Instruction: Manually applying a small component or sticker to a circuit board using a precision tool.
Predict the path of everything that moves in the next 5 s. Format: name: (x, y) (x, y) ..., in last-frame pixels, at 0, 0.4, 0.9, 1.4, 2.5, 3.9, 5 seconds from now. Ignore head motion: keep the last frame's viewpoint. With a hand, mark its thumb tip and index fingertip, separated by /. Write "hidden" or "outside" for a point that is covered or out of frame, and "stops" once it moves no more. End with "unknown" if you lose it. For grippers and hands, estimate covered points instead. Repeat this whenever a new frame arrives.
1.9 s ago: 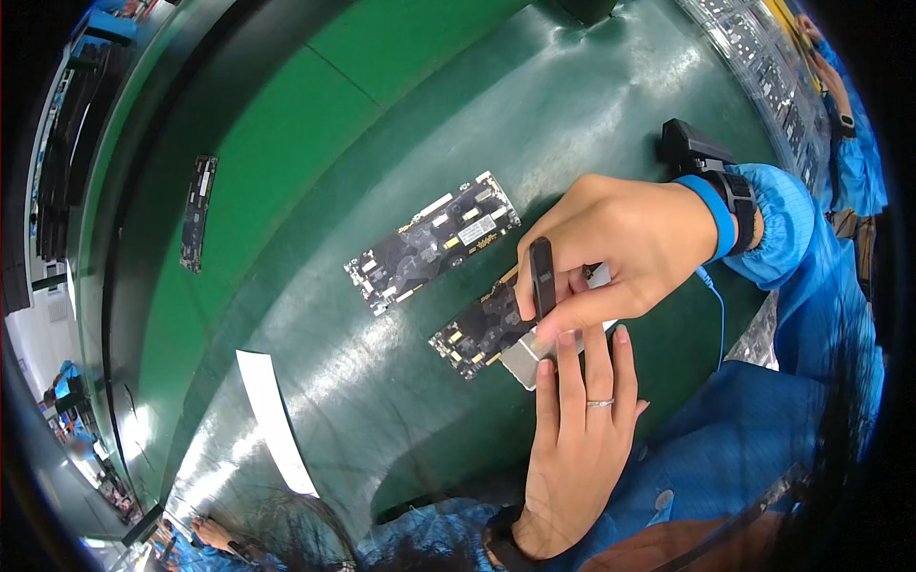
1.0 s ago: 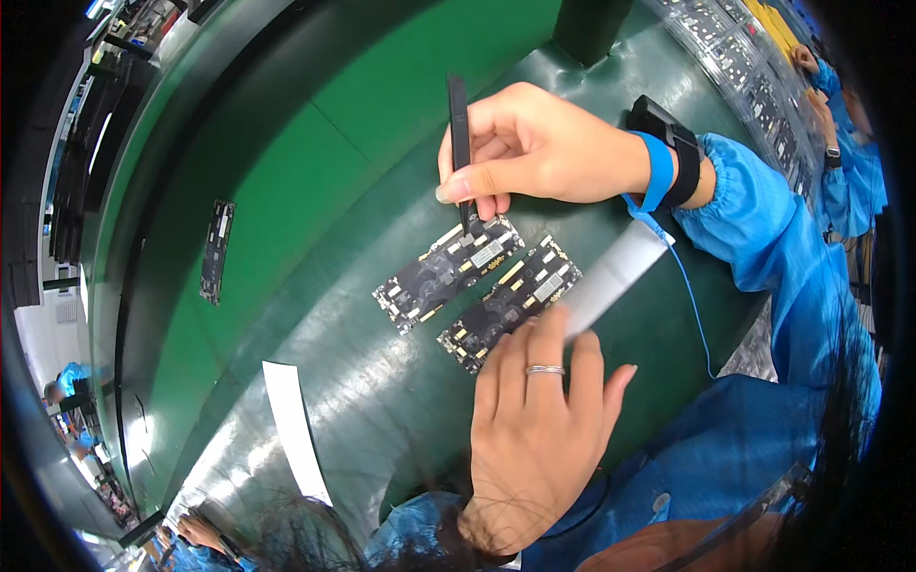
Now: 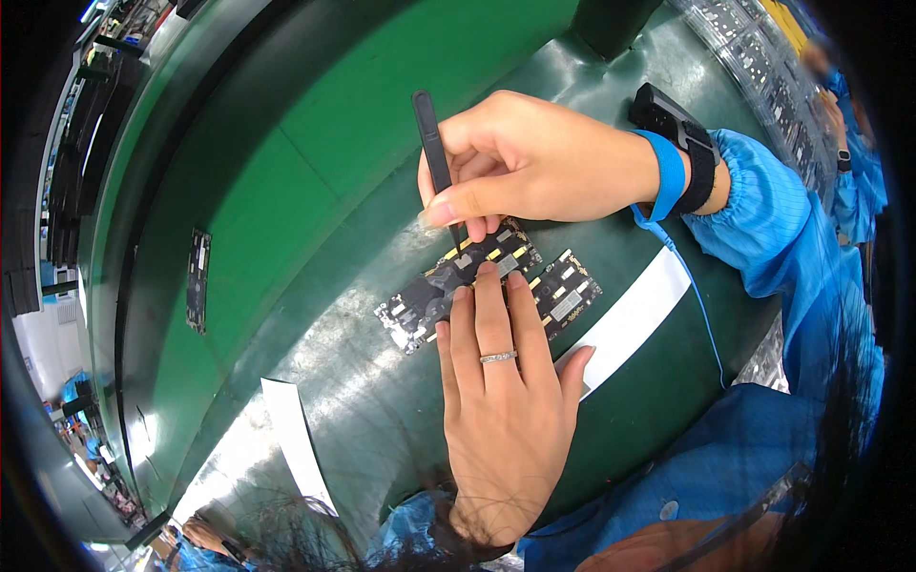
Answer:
black tweezers: (438, 169) (437, 168) (515, 147) (529, 167) (514, 172) (555, 314) (550, 300)
left hand: (582, 353)/(511, 282) (585, 348)/(511, 282) (620, 363)/(545, 294) (613, 357)/(548, 291) (618, 352)/(550, 287) (647, 420)/(628, 352) (651, 409)/(628, 355)
right hand: (436, 228)/(448, 214) (431, 226)/(452, 218) (501, 207)/(503, 203) (516, 222)/(519, 214) (512, 230)/(514, 220) (557, 368)/(544, 336) (554, 359)/(546, 335)

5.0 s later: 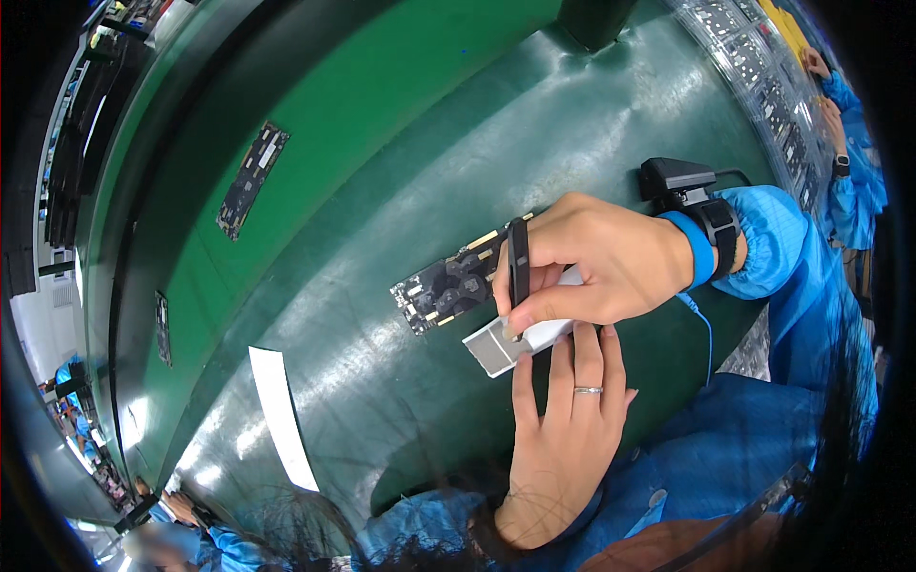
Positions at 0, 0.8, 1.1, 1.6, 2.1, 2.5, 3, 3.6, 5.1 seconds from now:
black tweezers: (518, 272) (526, 187) (532, 149) (539, 139) (545, 144) (561, 130) (528, 269) (550, 234) (583, 188)
left hand: (624, 393)/(601, 336) (618, 400)/(590, 333) (598, 351)/(540, 277) (599, 327)/(536, 257) (601, 324)/(540, 254) (605, 344)/(545, 272) (605, 407)/(556, 341) (571, 394)/(551, 329) (575, 344)/(530, 282)
right hand: (520, 328)/(514, 306) (510, 262)/(502, 246) (511, 195)/(506, 192) (520, 180)/(521, 177) (525, 187)/(530, 183) (533, 187)/(520, 172) (516, 312)/(508, 287) (525, 283)/(519, 265) (551, 225)/(552, 213)

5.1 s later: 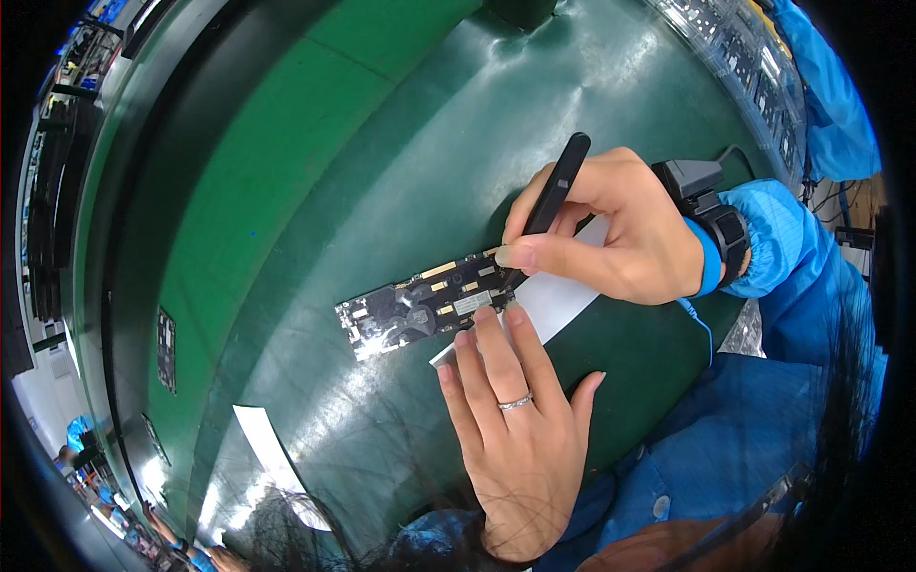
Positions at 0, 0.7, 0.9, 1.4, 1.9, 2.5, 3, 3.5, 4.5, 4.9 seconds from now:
black tweezers: (547, 204) (543, 202) (573, 185) (591, 200) (625, 153) (749, 229) (724, 242) (731, 191) (534, 330) (523, 374)
left hand: (568, 367)/(503, 317) (590, 369)/(508, 312) (606, 368)/(529, 303) (620, 389)/(557, 326) (660, 412)/(632, 351) (665, 445)/(666, 402) unknown
right hand: (514, 259)/(514, 241) (522, 250)/(518, 237) (544, 241)/(542, 230) (592, 278)/(548, 239) (636, 222)/(576, 208) (778, 325)/(690, 293) (752, 333)/(666, 303) (765, 259)/(678, 250) (523, 377)/(510, 350) (515, 414)/(506, 395)

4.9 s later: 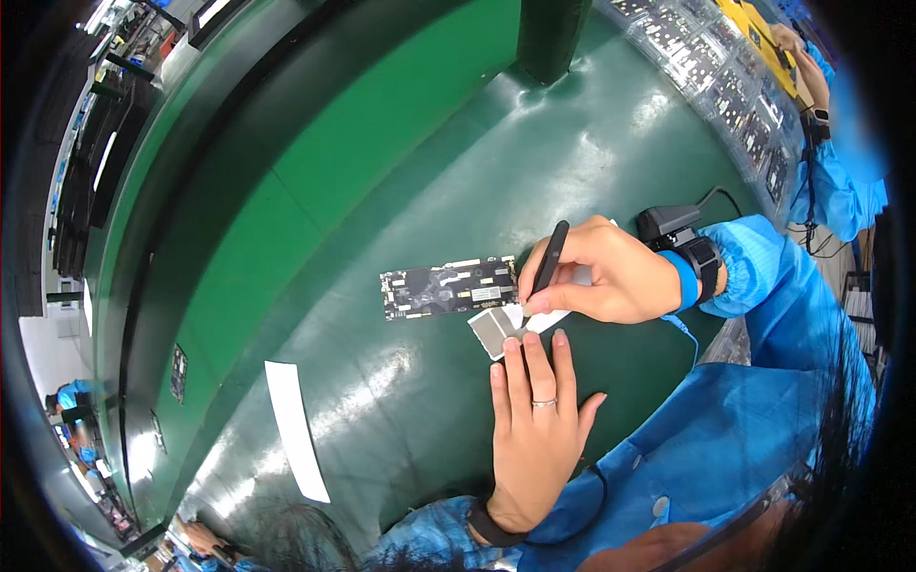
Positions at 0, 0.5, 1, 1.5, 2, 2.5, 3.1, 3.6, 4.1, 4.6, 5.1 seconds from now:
black tweezers: (545, 269) (498, 181) (468, 207) (484, 196) (500, 193) (505, 192) (702, 82) (746, 84) (739, 93) (750, 115) (745, 48)
black circuit board: (448, 287) (448, 287) (434, 284) (443, 281) (447, 286) (453, 284) (569, 297) (521, 278) (480, 230) (251, 281) (251, 281)
left hand: (597, 397)/(559, 338) (557, 377)/(511, 311) (541, 347)/(472, 279) (557, 341)/(488, 277) (572, 352)/(501, 282) (582, 349)/(511, 280) (685, 376)/(652, 278) (587, 262)/(541, 220) (555, 238)/(498, 184) (422, 7)/outside outside
right hand: (537, 306)/(530, 290) (474, 224)/(468, 219) (450, 237)/(448, 230) (464, 229)/(466, 225) (480, 235)/(476, 226) (490, 234)/(485, 224) (721, 115)/(690, 128) (766, 100)/(740, 95) (761, 110)/(742, 110) (765, 137)/(742, 126) (759, 58)/(737, 50)

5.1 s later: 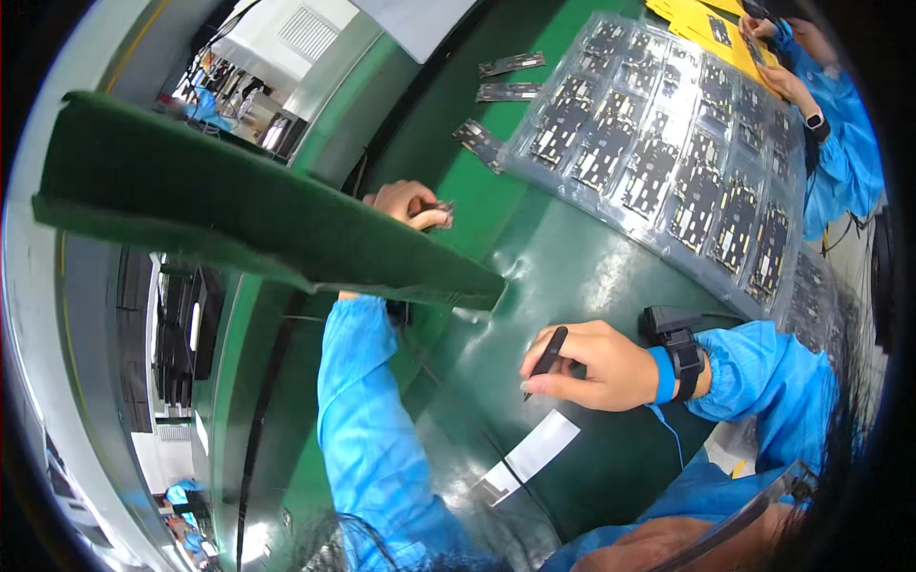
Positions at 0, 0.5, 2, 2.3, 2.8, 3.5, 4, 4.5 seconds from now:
black tweezers: (545, 360) (503, 389) (410, 449) (412, 452) (406, 455) (397, 449) (399, 448) (392, 440)
black circuit board: (434, 213) (362, 333) (439, 434) (439, 434) (439, 434) (446, 455) (440, 462) (417, 454)
left hand: (442, 223)/(428, 199) (371, 360)/(363, 354) (474, 505)/(441, 478) (477, 504)/(444, 479) (475, 509)/(443, 484) (472, 499)/(434, 477) stops
right hand: (532, 394)/(528, 374) (493, 413)/(491, 403) (411, 465)/(409, 456) (412, 466)/(411, 459) (405, 465)/(405, 461) (396, 462)/(402, 458) (399, 462)/(406, 457) (393, 454)/(396, 449)

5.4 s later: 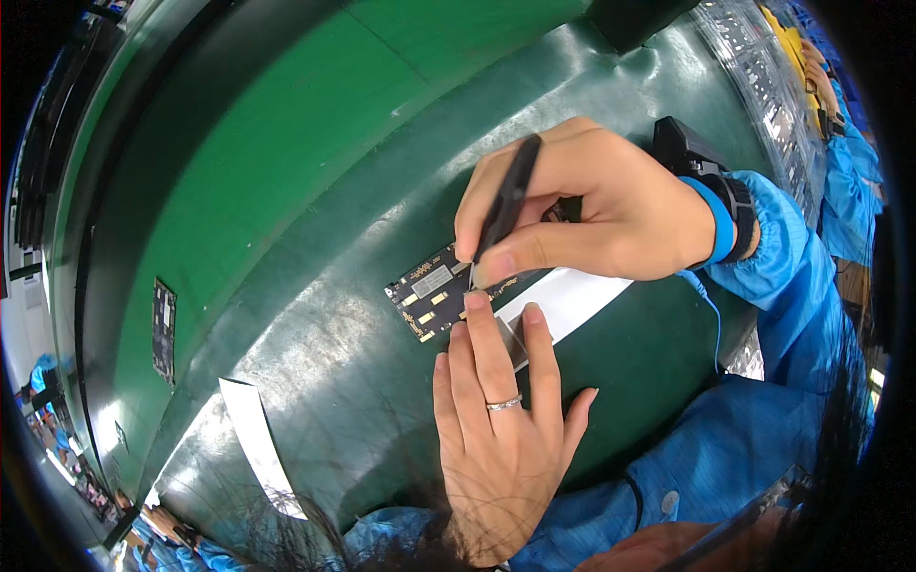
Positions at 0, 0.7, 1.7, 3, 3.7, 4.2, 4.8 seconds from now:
black tweezers: (502, 212) (530, 254) (419, 211) (756, 89) (577, 270) (595, 91) (616, 82)
black circuit board: (464, 280) (464, 280) (473, 299) (197, 239) stops
black circuit board: hidden hidden outside (483, 56) (540, 217) (540, 217) (536, 202)
left hand: (578, 391)/(531, 312) (584, 412)/(546, 343) (567, 410)/(504, 337) (439, 107)/(416, 76) (600, 418)/(569, 354) (620, 385)/(590, 312) (627, 304)/(591, 217)
right hand: (498, 262)/(477, 241) (516, 304)/(509, 280) (408, 278)/(402, 267) (753, 93)/(707, 62) (572, 326)/(564, 298) (576, 126)/(556, 126) (604, 110)/(586, 117)

